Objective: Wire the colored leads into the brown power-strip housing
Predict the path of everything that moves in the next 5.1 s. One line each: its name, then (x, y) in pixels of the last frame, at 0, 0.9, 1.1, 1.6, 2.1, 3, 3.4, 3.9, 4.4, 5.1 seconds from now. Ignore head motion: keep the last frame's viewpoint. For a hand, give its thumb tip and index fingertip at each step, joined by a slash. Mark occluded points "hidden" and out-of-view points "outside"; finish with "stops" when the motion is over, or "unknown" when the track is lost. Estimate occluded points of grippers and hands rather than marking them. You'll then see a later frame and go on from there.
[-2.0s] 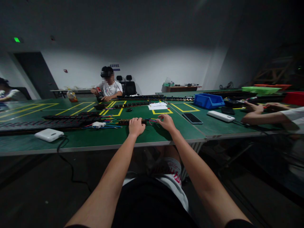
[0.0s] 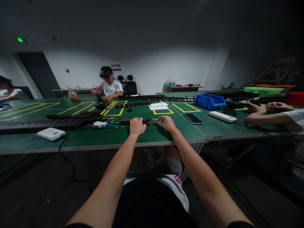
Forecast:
right hand: (158, 122)/(158, 120) (160, 117)/(161, 122) (158, 119)/(160, 125) (159, 119)/(160, 123) (160, 118)/(161, 123) (159, 121)/(159, 119) (158, 120)/(159, 121) (158, 121)/(158, 119) (161, 117)/(161, 119) (158, 121)/(159, 122)

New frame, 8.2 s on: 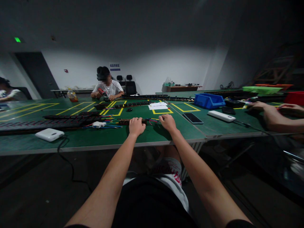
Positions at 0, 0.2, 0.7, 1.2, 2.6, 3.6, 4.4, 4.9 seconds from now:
right hand: (160, 116)/(160, 120) (159, 119)/(160, 124) (159, 117)/(160, 121) (157, 119)/(159, 123) (157, 122)/(157, 119) (157, 122)/(157, 119) (159, 116)/(159, 120) (159, 117)/(158, 119)

